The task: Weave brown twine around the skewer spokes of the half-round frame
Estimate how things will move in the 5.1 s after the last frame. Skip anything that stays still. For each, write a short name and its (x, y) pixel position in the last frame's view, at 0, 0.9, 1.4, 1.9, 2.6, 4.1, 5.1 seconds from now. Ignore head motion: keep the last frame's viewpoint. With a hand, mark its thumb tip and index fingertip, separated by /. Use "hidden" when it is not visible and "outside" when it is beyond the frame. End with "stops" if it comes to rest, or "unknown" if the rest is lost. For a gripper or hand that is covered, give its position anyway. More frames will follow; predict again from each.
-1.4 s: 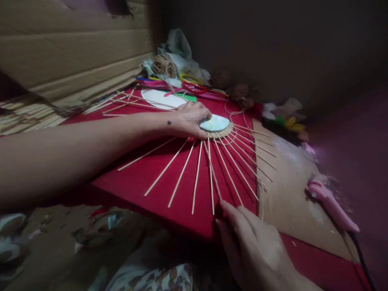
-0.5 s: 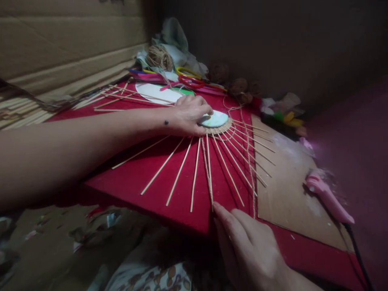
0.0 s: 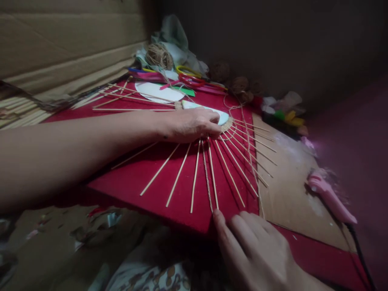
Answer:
brown twine strand: (208, 183) (242, 154) (244, 117) (247, 115) (239, 111) (240, 135) (249, 169)
left hand: (213, 136)/(208, 140) (211, 136)/(206, 143) (197, 131)/(210, 133) (215, 130)/(213, 133) (207, 118)/(212, 121) (217, 136)/(217, 142) (217, 135)/(217, 138)
right hand: (230, 234)/(214, 215) (278, 161)/(276, 170) (261, 110)/(261, 111) (273, 113)/(273, 111) (231, 128)/(231, 132) (258, 142)/(251, 146) (268, 202)/(278, 213)

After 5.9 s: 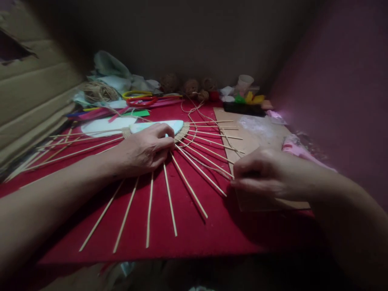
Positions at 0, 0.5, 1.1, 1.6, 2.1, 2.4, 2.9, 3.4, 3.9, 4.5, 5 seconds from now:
half-round frame with skewer spokes: (156, 141) (154, 142) (154, 141) (156, 144) (158, 146) (158, 145) (164, 139) (161, 145) stops
brown twine strand: (210, 165) (214, 117) (207, 121) (196, 108) (189, 108) stops
left hand: (168, 150)/(173, 154) (167, 149)/(172, 154) (166, 150)/(171, 155) (153, 129)/(163, 127) (145, 126)/(148, 125) (133, 119)/(137, 120) (121, 109)/(127, 111) (166, 151)/(178, 149) (161, 141)/(170, 137) (167, 145)/(171, 126) (169, 157)/(173, 133)
right hand: (234, 181)/(250, 191) (234, 99)/(239, 102) (223, 94)/(224, 91) (183, 136)/(184, 139) (185, 134)/(184, 138) (185, 133)/(184, 137) (190, 131)/(190, 134) (191, 140)/(188, 145) (194, 137)/(194, 145) (192, 142)/(178, 135) (193, 144)/(178, 136)

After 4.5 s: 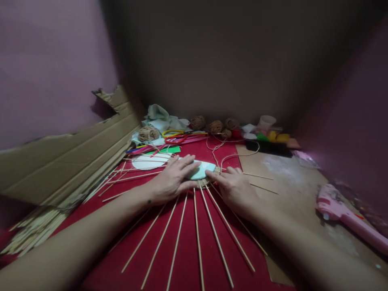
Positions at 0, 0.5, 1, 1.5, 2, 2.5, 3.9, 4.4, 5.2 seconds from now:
brown twine strand: (221, 152) (221, 152) (221, 152) (223, 155) (224, 160) (243, 219) (252, 200) (235, 156) (234, 171)
left hand: (196, 183)/(200, 164) (197, 195)/(202, 170) (196, 189)/(201, 171) (208, 178)/(207, 180) (209, 181)/(207, 184) (213, 182)/(213, 182) (217, 184)/(211, 188) (216, 184)/(220, 179) (218, 179)/(217, 180)
right hand: (218, 181)/(205, 173) (219, 183)/(206, 174) (219, 179)/(207, 172) (220, 178)/(215, 174) (227, 176)/(228, 184) (274, 263)/(279, 282) (299, 212)/(296, 224) (254, 144)/(252, 146) (254, 158)/(249, 155)

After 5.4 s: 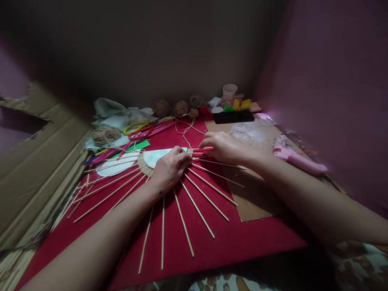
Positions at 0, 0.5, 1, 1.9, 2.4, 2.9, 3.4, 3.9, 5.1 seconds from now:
brown twine strand: (198, 154) (202, 156) (213, 163) (221, 164) (221, 148) (199, 130) (203, 132) (216, 143) (221, 151)
left hand: (191, 160)/(191, 161) (191, 160)/(191, 162) (190, 160)/(191, 162) (194, 156)/(191, 159) (193, 157)/(192, 161) (189, 158)/(191, 154) (192, 151)/(193, 153) (193, 152)/(197, 152) (196, 151)/(194, 154)
right hand: (208, 149)/(202, 152) (212, 150)/(211, 154) (234, 161)/(233, 165) (251, 169)/(255, 175) (245, 135)/(242, 139) (206, 112)/(205, 113) (217, 116)/(214, 118) (232, 137)/(231, 139) (249, 150)/(243, 153)

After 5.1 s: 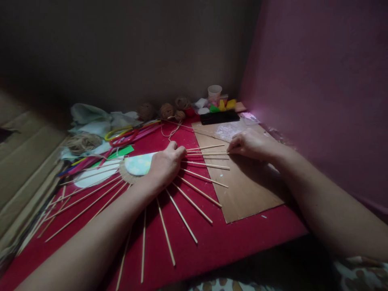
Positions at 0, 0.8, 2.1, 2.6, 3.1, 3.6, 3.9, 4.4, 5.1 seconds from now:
half-round frame with skewer spokes: (149, 176) (148, 176) (146, 176) (147, 176) (147, 176) (156, 175) (155, 176) (152, 177) (150, 205)
brown twine strand: (207, 153) (206, 151) (206, 150) (189, 136) (178, 130) (176, 136) (172, 133) (159, 141) (165, 147)
left hand: (182, 155)/(180, 158) (183, 154)/(182, 157) (175, 150)/(180, 149) (177, 148)/(181, 145) (178, 150)/(179, 152) (175, 141)/(174, 145) (175, 140)/(173, 143) (122, 143)/(123, 140) (134, 176)/(136, 170)
right hand: (234, 150)/(229, 154) (227, 145)/(225, 148) (228, 139)/(225, 140) (192, 111)/(192, 114) (184, 120)/(178, 112) (179, 154)/(179, 157) (172, 153)/(175, 156) (172, 151)/(176, 152) (171, 170)/(177, 170)

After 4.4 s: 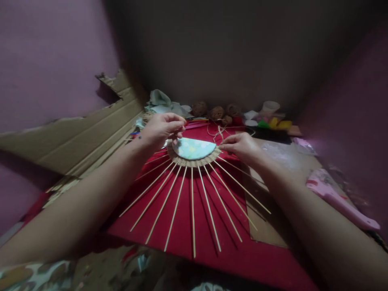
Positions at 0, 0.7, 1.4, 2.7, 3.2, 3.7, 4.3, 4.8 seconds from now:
half-round frame with skewer spokes: (193, 162) (185, 184) (190, 177) (195, 162) (195, 157) (198, 113) (205, 102) (201, 124)
brown twine strand: (213, 134) (213, 141) (215, 138) (216, 135) (219, 132) (238, 113) (242, 115) (237, 123)
left hand: (185, 126)/(185, 124) (179, 155)/(181, 151) (204, 141)/(203, 142) (196, 147)/(194, 142) (180, 128)/(182, 124) (71, 93)/(80, 87) (117, 108)/(127, 93) (98, 159)/(131, 141)
right hand: (218, 147)/(220, 149) (211, 162)/(215, 165) (218, 157)/(222, 158) (219, 150)/(218, 153) (219, 146)/(223, 148) (229, 123)/(232, 126) (233, 118)/(235, 121) (232, 129)/(235, 130)

